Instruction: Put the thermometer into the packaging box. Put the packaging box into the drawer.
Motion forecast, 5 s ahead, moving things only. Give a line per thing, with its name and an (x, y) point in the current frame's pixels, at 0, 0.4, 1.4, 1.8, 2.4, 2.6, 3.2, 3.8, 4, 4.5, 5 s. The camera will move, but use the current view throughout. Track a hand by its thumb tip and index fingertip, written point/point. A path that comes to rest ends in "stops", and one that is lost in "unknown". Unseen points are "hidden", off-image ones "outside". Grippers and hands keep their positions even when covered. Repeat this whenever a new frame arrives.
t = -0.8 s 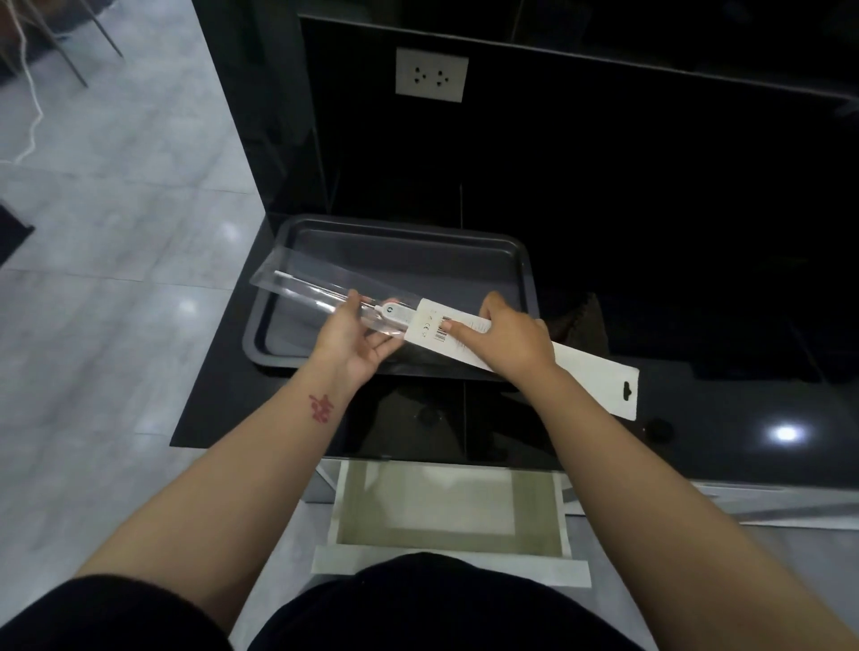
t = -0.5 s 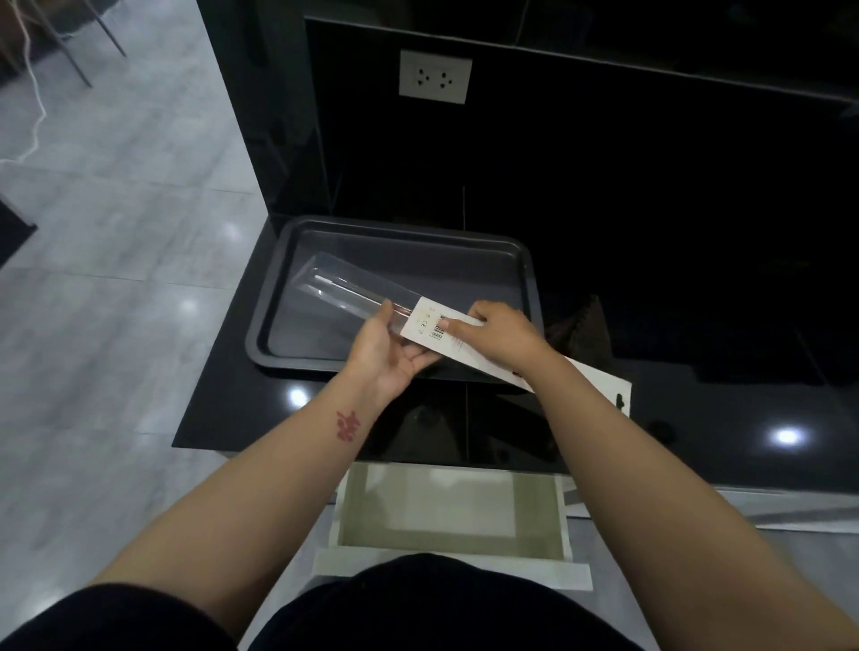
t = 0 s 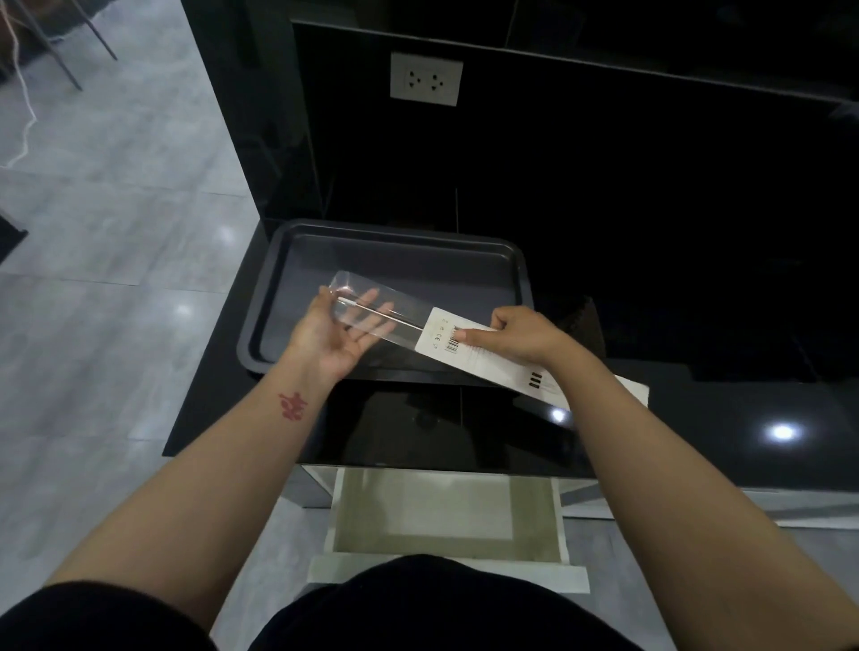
digital probe thermometer in clear plastic shell: (411, 326) (391, 320) (365, 301) (380, 307) (401, 318) (408, 321) (433, 363) (431, 465) (439, 515) (461, 548) (453, 505)
white cardboard packaging card: (529, 365) (506, 360) (474, 356) (459, 342) (428, 325) (411, 322) (422, 362) (422, 466) (431, 516) (453, 552) (446, 510)
left hand: (329, 286)/(354, 290) (346, 293)/(369, 300) (332, 281)/(375, 290) (393, 311)/(380, 305) (399, 278)/(413, 307) (400, 279)/(407, 291) (383, 343)/(369, 337) (408, 483)/(389, 435) (422, 541)/(408, 487) (447, 575)/(432, 526) (446, 509)/(422, 493)
right hand: (454, 333)/(500, 338) (431, 329)/(475, 338) (448, 342)/(479, 346) (413, 321)/(455, 327) (450, 338)/(447, 314) (438, 342)/(434, 307) (479, 403)/(476, 349) (480, 520)/(477, 447) (486, 571)/(483, 485) (500, 594)/(494, 521) (477, 536)/(471, 482)

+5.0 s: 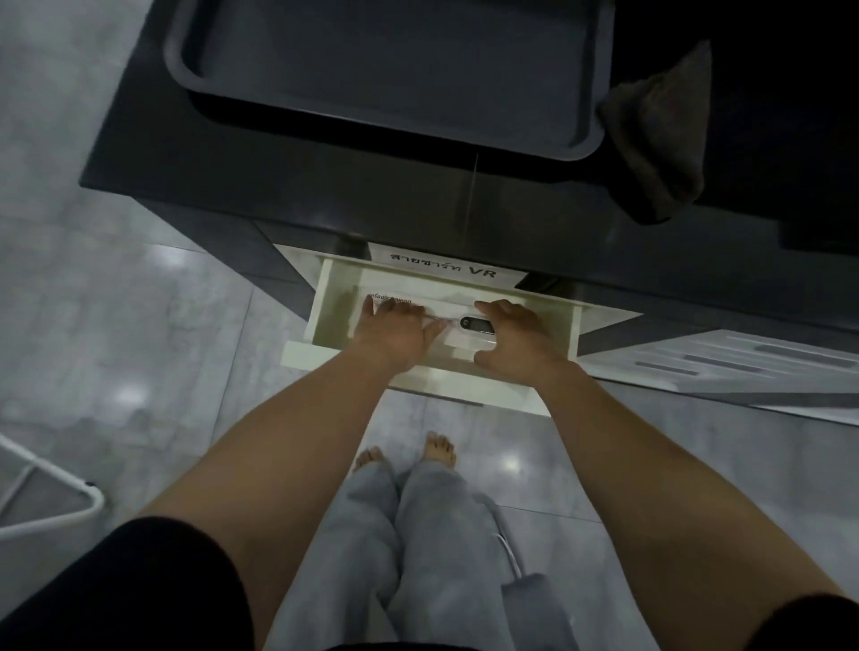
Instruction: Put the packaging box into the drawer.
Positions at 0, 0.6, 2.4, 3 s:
white cardboard packaging card: (444, 325) (438, 325) (438, 308) hidden
white drawer: (440, 346) (440, 346) (449, 326) (466, 285)
left hand: (442, 320)/(419, 306) (447, 327)/(422, 304) (337, 294)/(366, 309) (343, 235)/(386, 231)
right hand: (474, 354)/(478, 300) (463, 347)/(465, 298) (552, 234)/(590, 193) (556, 240)/(586, 201)

